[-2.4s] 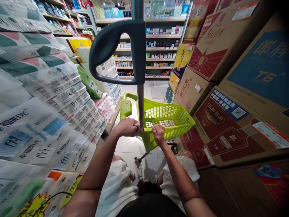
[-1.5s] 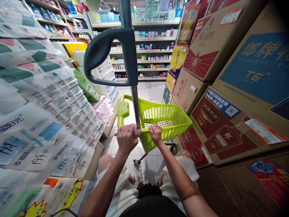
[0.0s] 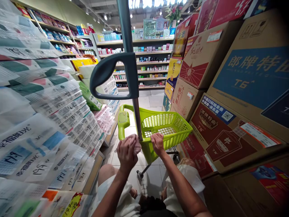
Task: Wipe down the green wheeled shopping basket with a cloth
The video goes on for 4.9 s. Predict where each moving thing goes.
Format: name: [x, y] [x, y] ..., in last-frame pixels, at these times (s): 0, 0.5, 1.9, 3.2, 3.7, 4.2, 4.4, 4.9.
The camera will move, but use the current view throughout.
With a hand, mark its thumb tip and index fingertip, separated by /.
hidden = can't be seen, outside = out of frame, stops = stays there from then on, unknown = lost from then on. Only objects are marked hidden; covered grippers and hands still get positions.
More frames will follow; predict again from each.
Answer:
green wheeled shopping basket: [154, 128] [154, 128] [151, 127] [141, 124] [139, 123] [140, 124] [142, 124] [143, 123]
pink cloth: [133, 143] [117, 136] [132, 147] [142, 140] [117, 136] [114, 130] [113, 128] [110, 124]
left hand: [133, 148]/[135, 141] [119, 142]/[118, 135] [135, 149]/[133, 143] [141, 138]/[141, 140] [123, 141]/[116, 136] unknown
right hand: [152, 137]/[150, 141] [152, 136]/[151, 141] [159, 136]/[157, 138] [156, 136]/[156, 137] [151, 145]/[146, 145] [155, 143]/[152, 146] [158, 143]/[154, 146] [160, 141]/[156, 145]

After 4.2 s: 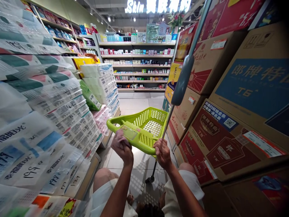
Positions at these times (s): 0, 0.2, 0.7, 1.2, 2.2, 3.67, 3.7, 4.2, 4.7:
green wheeled shopping basket: [142, 127] [144, 127] [146, 127] [146, 125] [150, 125] [147, 124] stops
pink cloth: [115, 133] [114, 131] [111, 125] [141, 133] [127, 124] [133, 139] [132, 139] [130, 139] [122, 130]
right hand: [157, 148]/[154, 151] [160, 148]/[156, 151] [163, 146]/[159, 150] [165, 146]/[161, 150] [165, 142]/[164, 144] [151, 143]/[159, 144] [152, 143]/[159, 144] [156, 139]/[161, 141] [160, 135]/[166, 138]

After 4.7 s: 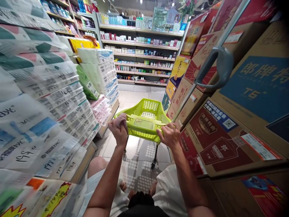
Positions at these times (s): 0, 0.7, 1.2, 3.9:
green wheeled shopping basket: [144, 118] [151, 119] [151, 119] [148, 122]
pink cloth: [119, 122] [127, 124] [132, 125] [131, 147]
right hand: [157, 129]/[162, 133] [151, 134]/[151, 130] [157, 136]/[157, 137] [156, 136]/[156, 137]

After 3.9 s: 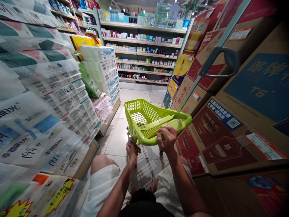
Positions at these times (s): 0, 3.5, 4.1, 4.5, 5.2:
pink cloth: [133, 145] hidden [141, 122] [143, 123] [145, 129]
right hand: [159, 134]/[159, 136] [170, 134]/[168, 137] [165, 134]/[171, 143] [171, 134]/[175, 142] [174, 133]/[176, 141]

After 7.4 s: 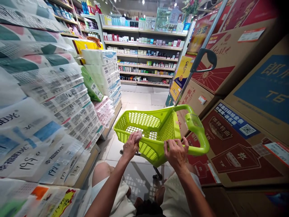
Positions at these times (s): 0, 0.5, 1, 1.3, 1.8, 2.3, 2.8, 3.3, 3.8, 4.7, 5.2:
green wheeled shopping basket: [153, 131] [153, 131] [153, 132] [154, 132] [154, 133] [155, 133] [158, 133] [159, 132] [160, 133] [162, 135] [163, 136]
pink cloth: [137, 136] [121, 129] [117, 127] [126, 131] [144, 138] [143, 136] [161, 144] [160, 143] [171, 145] [163, 150] [159, 152]
left hand: [134, 139]/[135, 132] [124, 132]/[124, 129] [118, 128]/[118, 127] [126, 133]/[128, 129] [142, 143]/[144, 136] [143, 140]/[142, 133] [159, 148]/[160, 139] [161, 148]/[161, 140] [172, 149]/[172, 142] unknown
right hand: [166, 142]/[167, 146] [166, 141]/[167, 146] [165, 142]/[166, 146] [166, 141]/[166, 145] [166, 143]/[167, 147] [186, 143]/[189, 146] [188, 143]/[189, 149] [193, 145]/[195, 150] [195, 145]/[196, 151] [196, 144]/[195, 148] [197, 144]/[196, 148]

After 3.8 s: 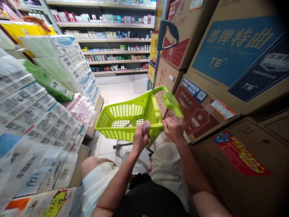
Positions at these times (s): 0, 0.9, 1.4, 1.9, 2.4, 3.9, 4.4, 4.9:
pink cloth: [145, 127] [141, 133] [139, 135] [135, 134] [136, 132] [119, 133] [120, 132] [121, 132]
right hand: [163, 120]/[165, 125] [164, 119]/[165, 123] [165, 120]/[165, 123] [165, 120]/[165, 124] [165, 120]/[166, 124] [154, 122]/[155, 127] [151, 122]/[153, 127] [148, 123]/[151, 127]

